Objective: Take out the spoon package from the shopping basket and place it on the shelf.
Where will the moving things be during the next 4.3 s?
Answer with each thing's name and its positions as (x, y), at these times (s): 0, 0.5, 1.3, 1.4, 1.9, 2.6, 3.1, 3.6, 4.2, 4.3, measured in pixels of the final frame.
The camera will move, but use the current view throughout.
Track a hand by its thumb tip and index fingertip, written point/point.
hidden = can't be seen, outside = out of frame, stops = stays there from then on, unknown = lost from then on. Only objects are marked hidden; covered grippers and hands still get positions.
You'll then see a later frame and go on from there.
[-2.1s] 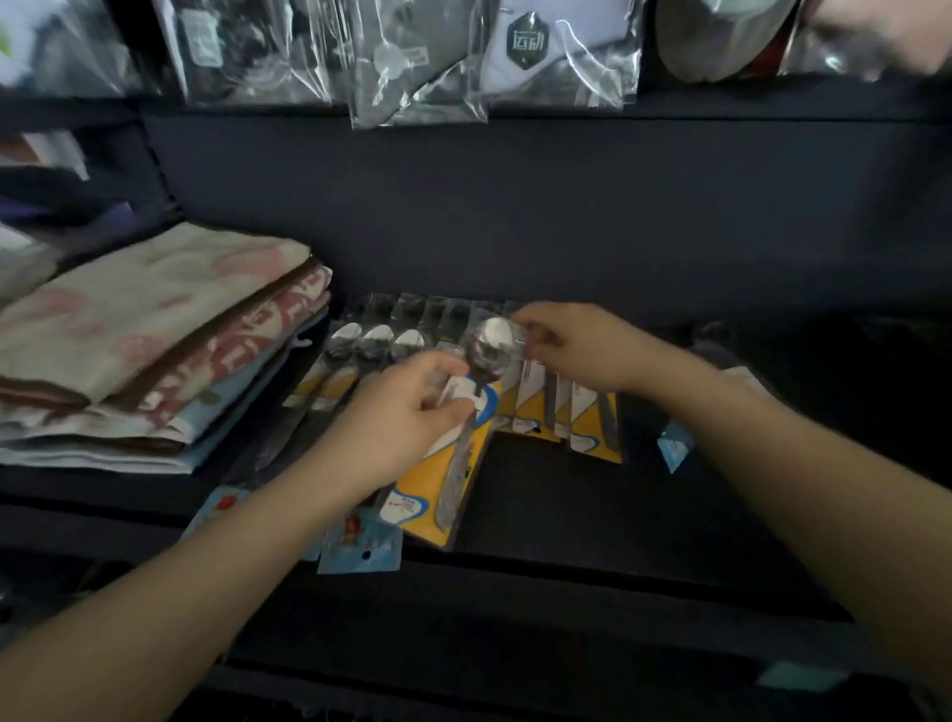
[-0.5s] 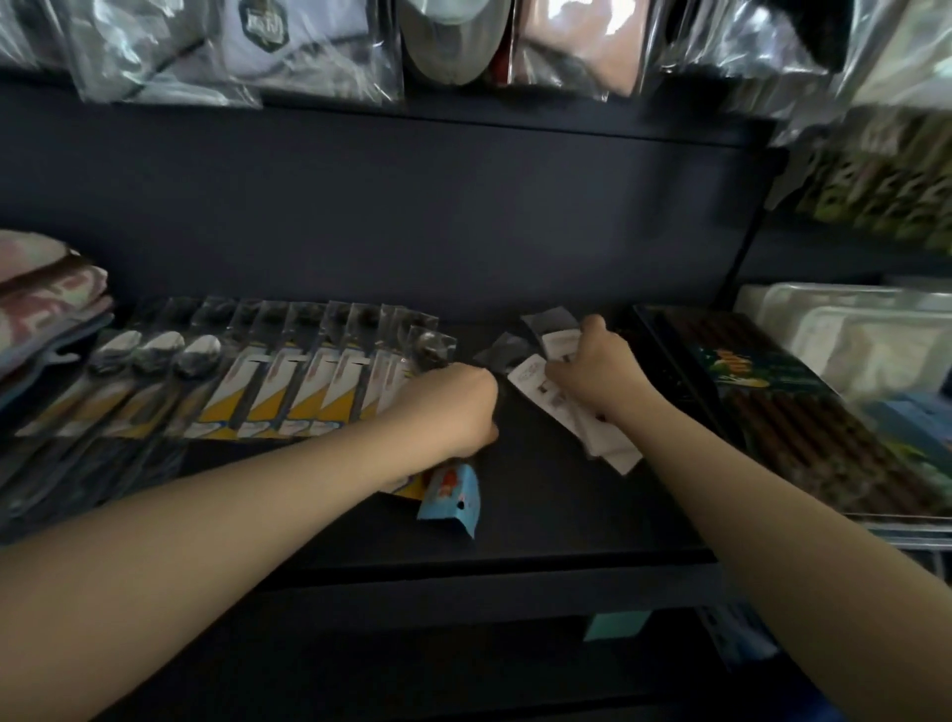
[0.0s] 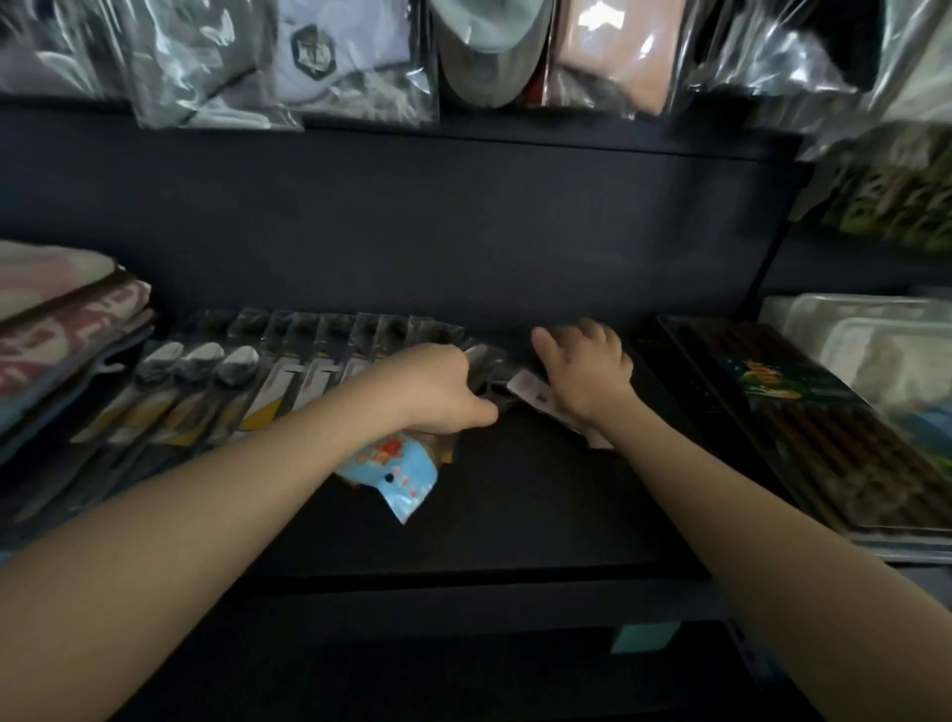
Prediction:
spoon pack with yellow card: (436, 435) (243, 514) (284, 489) (289, 475) (352, 464) (352, 464) (352, 464) (370, 436) (350, 441) (319, 455)
long spoon pack with blue header: (431, 424) (303, 448) (159, 471) (167, 469) (233, 481) (252, 460) (236, 445) (242, 437) stops
spoon pack with yellow card: (547, 400) (492, 402) (504, 412) stops
left hand: (490, 405)/(446, 409) (344, 427)/(303, 438) (183, 423)/(173, 449) (189, 425)/(185, 444) (206, 436)/(225, 410) (177, 505)/(211, 445) (228, 499)/(262, 419) (303, 451)/(322, 373) (349, 443)/(352, 380) (320, 451)/(331, 409)
right hand: (537, 329)/(551, 330) (500, 377)/(495, 349) (372, 396)/(373, 392) (397, 372)/(374, 369) (271, 347)/(258, 353) (308, 354)/(297, 343) (356, 320)/(348, 316) (437, 341)/(431, 333) (397, 331)/(397, 333) (359, 340)/(364, 348)

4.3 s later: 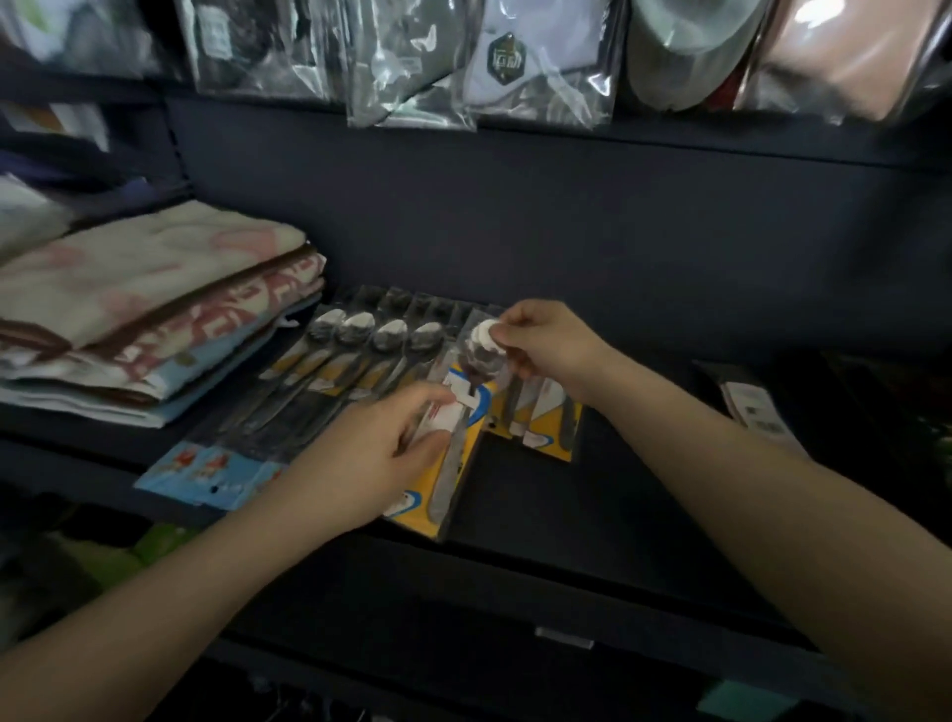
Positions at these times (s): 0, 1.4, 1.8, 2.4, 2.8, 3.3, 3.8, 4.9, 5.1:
spoon pack with yellow card: (452, 427) (415, 413) (422, 401) stops
spoon pack with yellow card: (632, 424) (632, 424) (648, 416) (623, 389) (494, 416) (402, 309) (465, 442) (471, 421) (469, 424)
left hand: (452, 424)/(466, 389) (444, 458)/(453, 399) (566, 394)/(569, 393) (649, 375)/(619, 373) (504, 406)/(497, 413) (393, 263)/(409, 287) (448, 399)/(458, 378) (501, 409)/(511, 371) (581, 416)/(580, 399)
right hand: (493, 329)/(498, 338) (499, 341)/(495, 329) (649, 435)/(654, 390) (677, 347)/(656, 333) (569, 343)/(562, 348) (494, 355)/(494, 364) (502, 324)/(495, 324) (632, 371)/(647, 354) (745, 418)/(782, 400)

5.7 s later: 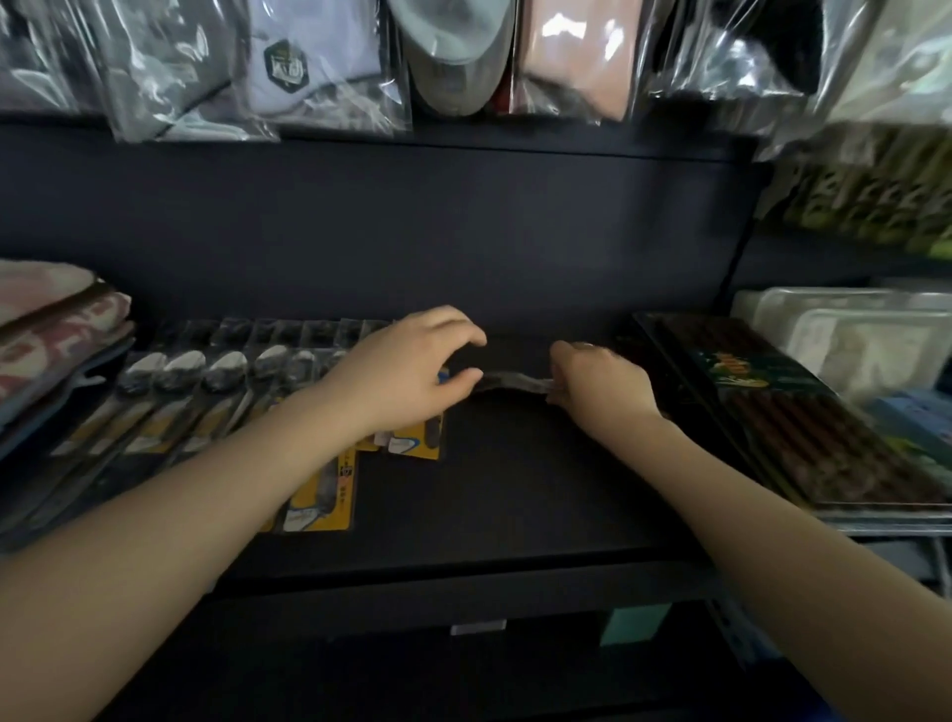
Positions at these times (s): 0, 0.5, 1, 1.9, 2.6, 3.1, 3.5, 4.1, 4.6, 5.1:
spoon pack with yellow card: (558, 387) (493, 319) (301, 388) (371, 467) (376, 448) (378, 439) (355, 445) stops
spoon pack with yellow card: hidden (536, 394) (536, 394) (536, 394) (536, 394) (536, 394) (536, 394) (536, 394) (536, 394) (505, 388)
spoon pack with yellow card: (421, 409) (421, 409) hidden hidden (440, 397) (431, 395) (431, 395) (440, 377) (442, 377) (429, 391)
left hand: (483, 365)/(490, 334) (476, 330)/(469, 321) (308, 344)/(325, 368) (365, 581)/(408, 453) (360, 501)/(386, 421) (350, 499)/(352, 419) (332, 447)/(350, 415) (416, 441)/(425, 397) (426, 450)/(441, 403) (427, 448)/(441, 406)
right hand: (557, 386)/(558, 372) (489, 322)/(488, 303) (327, 368)/(340, 375) (395, 355)/(394, 360) (430, 374)/(431, 369) (379, 345)/(379, 355) (368, 344)/(376, 338) (458, 336)/(463, 318) (440, 338)/(450, 326) (500, 394)/(473, 372)

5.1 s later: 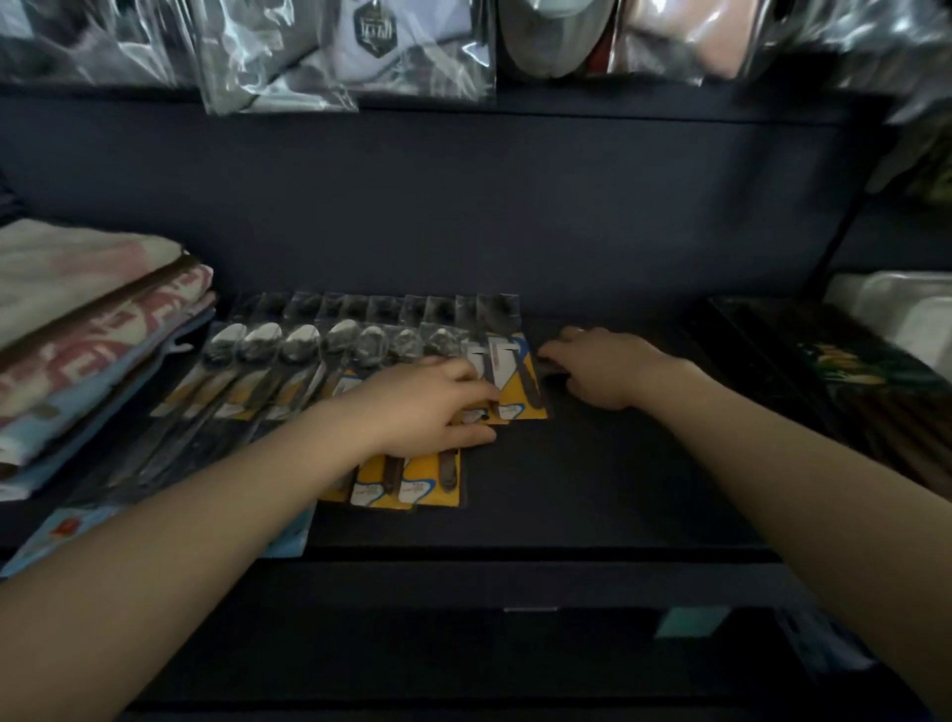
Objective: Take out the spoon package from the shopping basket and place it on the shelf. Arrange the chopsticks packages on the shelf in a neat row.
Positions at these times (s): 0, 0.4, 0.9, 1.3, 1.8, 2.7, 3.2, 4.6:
spoon pack with yellow card: (595, 372) (562, 366) (482, 434) (470, 426) (477, 423) (491, 436) (485, 420) (485, 420)
stack of brown chopsticks packages: (855, 384) (855, 384) (855, 384) (855, 384) (855, 384) (855, 384) (902, 432) outside
left hand: (498, 429)/(510, 387) (496, 333)/(495, 282) (456, 467)/(452, 410) (433, 514)/(443, 438) (416, 521)/(442, 444) (417, 475)/(436, 372) (700, 501)/(724, 444) (820, 459)/(812, 444)
right hand: (568, 377)/(538, 353) (543, 224)/(526, 226) (482, 325)/(475, 318) (470, 333)/(471, 329) (476, 331)/(466, 330) (423, 332)/(435, 305) outside (896, 426)/(905, 410)

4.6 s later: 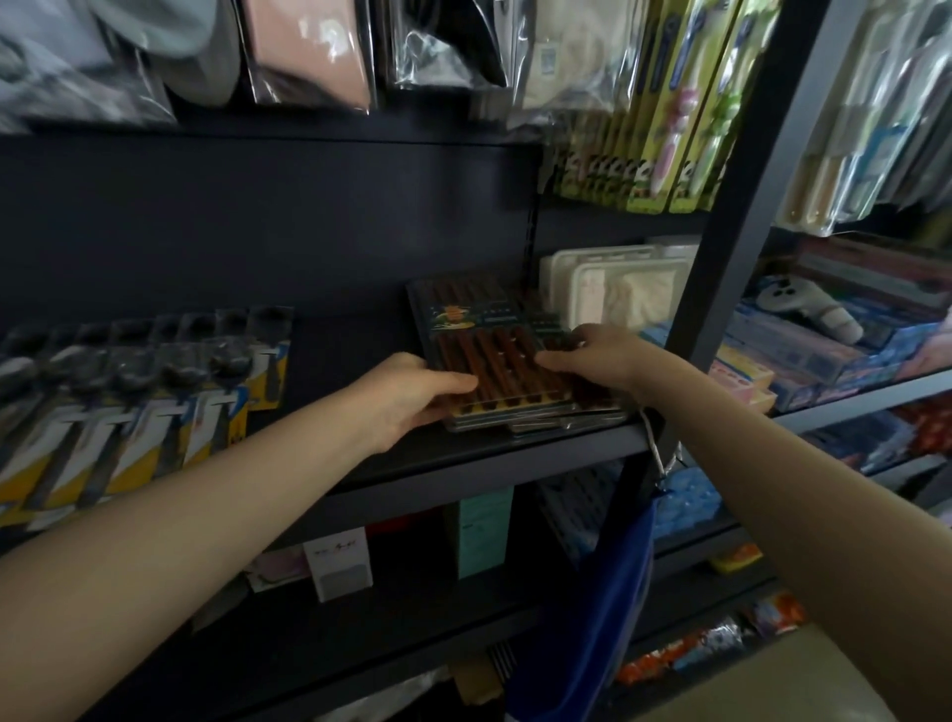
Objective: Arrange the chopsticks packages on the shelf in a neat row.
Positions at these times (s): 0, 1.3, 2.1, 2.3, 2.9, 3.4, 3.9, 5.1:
stack of brown chopsticks packages: (483, 342) (579, 427) (503, 231) (479, 231) (474, 233) (484, 243) (524, 373) (505, 351)
left hand: (477, 384)/(476, 375) (549, 443)/(522, 445) (497, 237)/(436, 149) (497, 190)/(364, 91) (479, 302)/(397, 213) (484, 318)/(404, 219) (533, 365)/(480, 355) (509, 321)/(462, 306)
right hand: (534, 352)/(558, 344) (604, 403)/(593, 432) (530, 233)/(538, 182) (522, 121)/(550, 79) (485, 39)/outside (503, 253)/(535, 170) (509, 310)/(526, 324) (548, 430)/(527, 360)

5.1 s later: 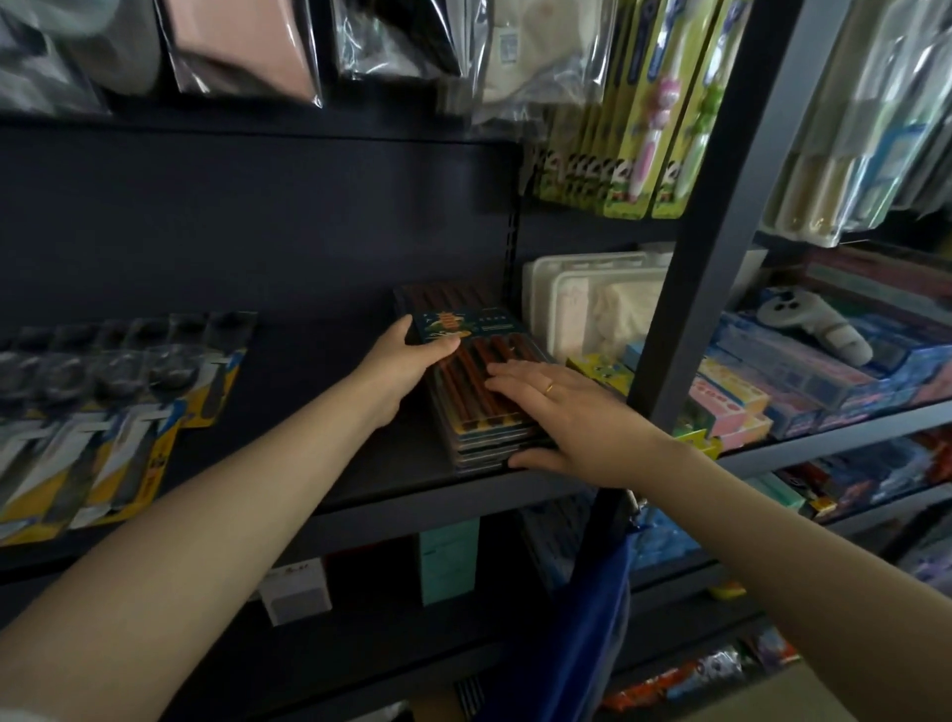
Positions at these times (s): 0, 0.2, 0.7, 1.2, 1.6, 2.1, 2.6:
stack of brown chopsticks packages: (473, 365) (497, 360) (509, 353) (513, 361) stops
left hand: (471, 334)/(429, 315) (498, 334)/(461, 319) (435, 329)/(432, 329) outside outside outside outside
right hand: (503, 459)/(488, 379) (533, 450)/(511, 370) (497, 417)/(497, 395) (71, 537)/(46, 479) (42, 543)/(63, 494) (29, 524)/(62, 489) (31, 533)/(63, 493)

